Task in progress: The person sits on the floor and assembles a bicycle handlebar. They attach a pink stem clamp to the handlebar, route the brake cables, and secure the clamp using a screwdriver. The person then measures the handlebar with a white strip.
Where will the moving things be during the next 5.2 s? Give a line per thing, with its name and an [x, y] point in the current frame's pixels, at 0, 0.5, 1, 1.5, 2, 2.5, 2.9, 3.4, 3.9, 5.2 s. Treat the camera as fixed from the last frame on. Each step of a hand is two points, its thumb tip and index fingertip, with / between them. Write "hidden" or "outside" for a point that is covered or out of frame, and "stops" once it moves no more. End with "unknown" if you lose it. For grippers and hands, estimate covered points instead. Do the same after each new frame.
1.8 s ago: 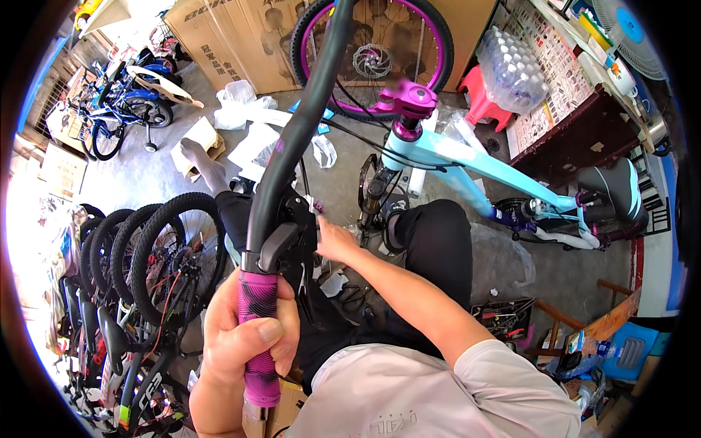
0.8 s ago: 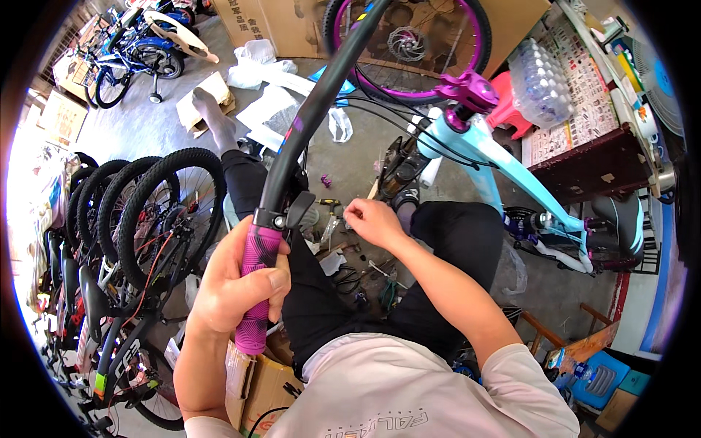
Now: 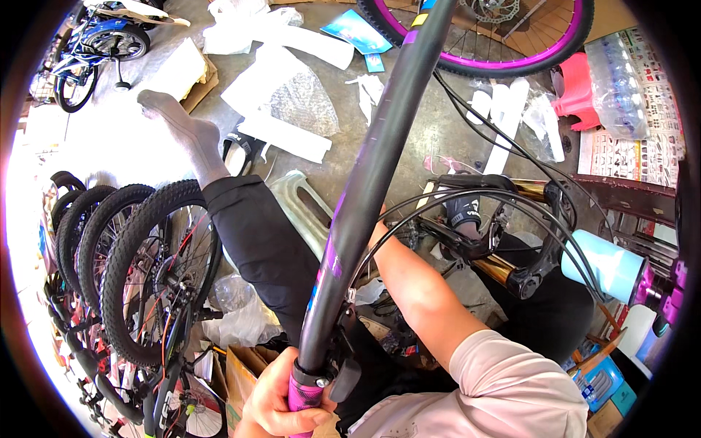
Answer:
black handlebar with pink grips: [399, 107] [371, 155] [393, 322] [400, 358] [396, 353] [393, 358] [392, 354] [393, 351] [396, 352] [401, 331]
pink stem clamp faceplate: [363, 199] [367, 219] [464, 323] [449, 339] [452, 348] [465, 357] [463, 349] [457, 350] [476, 335] [527, 314]
left hand: [329, 421]/[325, 367] [339, 433]/[322, 386] outside/[349, 423] outside/[362, 430] outside/[361, 426] outside/[364, 425] [373, 437]/[366, 422] [373, 437]/[367, 420] [372, 435]/[366, 420] [369, 430]/[363, 415]
right hand: [353, 194]/[360, 190] [377, 216]/[372, 223] [482, 332]/[467, 323] [457, 360]/[448, 342] [451, 373]/[447, 352] [457, 372]/[454, 361] [464, 358]/[459, 354] [463, 358]/[452, 353] [495, 347]/[472, 334] [550, 317]/[523, 315]

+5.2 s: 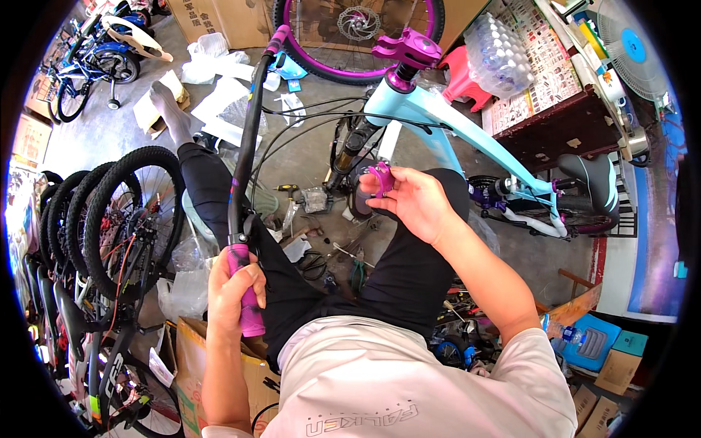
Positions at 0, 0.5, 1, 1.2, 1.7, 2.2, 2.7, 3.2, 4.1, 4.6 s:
black handlebar with pink grips: [252, 126] [252, 128] [251, 127] [251, 127] [247, 118] [246, 100] [236, 108] [250, 134] [249, 131] [249, 46]
pink stem clamp faceplate: [380, 178] [398, 172] [399, 170] [398, 173] [403, 130] [373, 90] [324, 187] [314, 247] [304, 262] [472, 114]
left hand: [254, 269]/[251, 258] [254, 266]/[254, 257] [255, 268]/[253, 257] [258, 270]/[254, 261] [257, 267]/[253, 256] [259, 263]/[249, 250] [277, 248]/[265, 237] [298, 248]/[284, 237] [289, 251]/[278, 242] [230, 215]/[229, 202]
right hand: [395, 169]/[371, 173] [413, 162]/[387, 166] [412, 160]/[388, 164] [412, 162]/[397, 167] [408, 135]/[402, 139] [389, 100]/[385, 103] [333, 194]/[328, 203] [324, 252]/[317, 256] [316, 276]/[297, 246] [481, 142]/[482, 95]

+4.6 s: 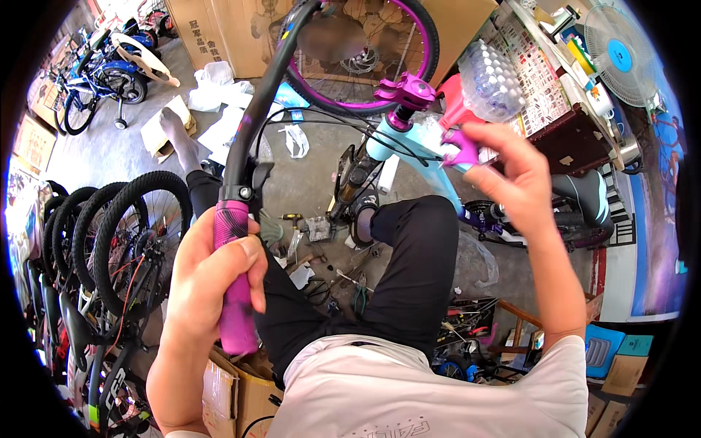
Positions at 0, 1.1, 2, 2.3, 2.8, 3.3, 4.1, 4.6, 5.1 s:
black handlebar with pink grips: [266, 93] [387, 65] [384, 77] [383, 77] [383, 79] [382, 79] [370, 83] [416, 82] [415, 72]
pink stem clamp faceplate: [460, 150] [389, 42] [382, 81] [381, 82] [382, 84] [383, 84] [392, 80] [411, 78] [410, 68]
left hand: [252, 243]/[249, 231] [407, 278]/[375, 269] [415, 288]/[388, 265] [420, 277]/[384, 272] [421, 277]/[383, 274] [418, 288]/[392, 261] [449, 274]/[419, 259] [335, 276]/[341, 272] [309, 226]/[310, 229]
right hand: [468, 174]/[469, 132] [396, 51]/[392, 38] [396, 88]/[388, 74] [404, 107]/[381, 73] [394, 105]/[380, 73] [392, 100]/[381, 74] [395, 95]/[387, 69] [409, 94]/[401, 68] [410, 89]/[405, 61]

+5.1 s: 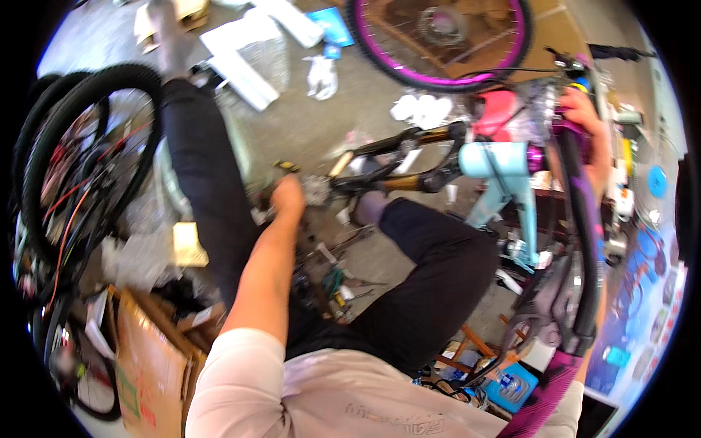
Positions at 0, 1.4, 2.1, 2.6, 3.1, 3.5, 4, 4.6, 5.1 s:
black handlebar with pink grips: [568, 129] [539, 123] [540, 124] [538, 124] [543, 125] [542, 132] stops
pink stem clamp faceplate: [566, 122] [540, 117] [540, 117] [538, 118] [542, 119] [541, 126] stops
black and yellow T-handle hex key: [287, 170] outside [514, 8] [517, 15] [525, 12] [534, 9] outside [542, 11] outside
left hand: [291, 183]/[289, 186] [517, 34]/[513, 29] [540, 58]/[532, 43] [541, 52]/[527, 38] [542, 51]/[540, 44] [545, 57]/[538, 37] [543, 61]/outside outside unknown
right hand: [548, 135]/[569, 112] [529, 129]/[550, 110] [530, 127]/[551, 110] [530, 128]/[549, 109] [532, 128]/[550, 110] [533, 134]/[550, 114] stops

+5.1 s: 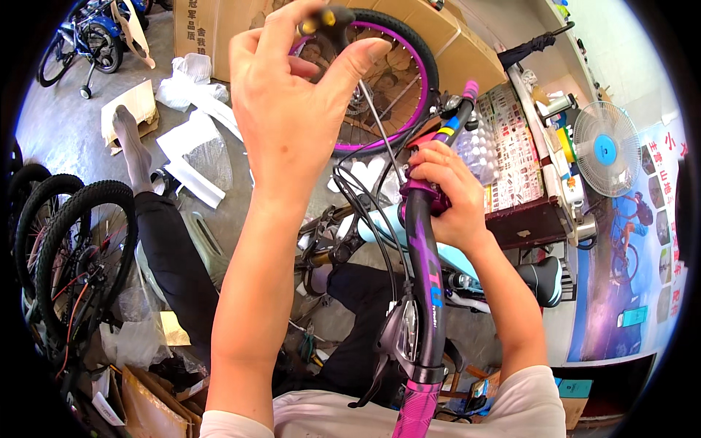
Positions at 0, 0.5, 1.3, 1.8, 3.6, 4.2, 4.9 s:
black and yellow T-handle hex key: [360, 81] [369, 81] [376, 82] [365, 88] [358, 77] [354, 76] [349, 88]
left hand: [374, 46]/[315, 12] [300, 32]/[325, 15] [408, 55]/outside [293, 24]/[333, 16] [312, 23]/[338, 23] [347, 34]/[350, 5] outside/[366, 29]

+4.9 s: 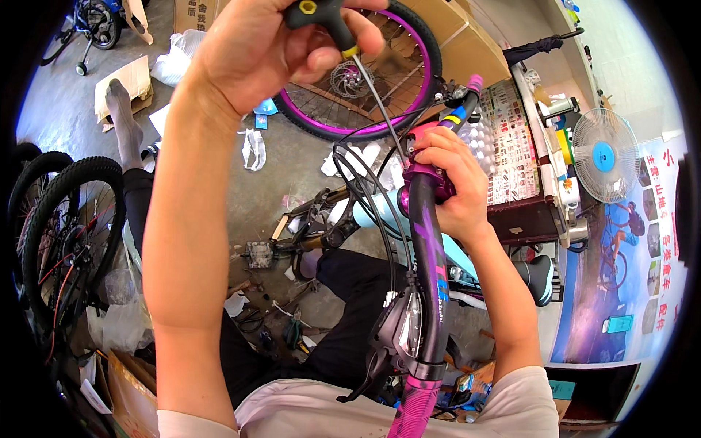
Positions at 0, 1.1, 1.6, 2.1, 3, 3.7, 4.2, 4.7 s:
black and yellow T-handle hex key: [356, 61] [382, 47] [402, 62] [433, 56] [429, 65] [427, 43] [431, 50] [435, 48]
left hand: outside/[378, 2] outside/[371, 3] outside/[384, 6] outside outside outside outside outside

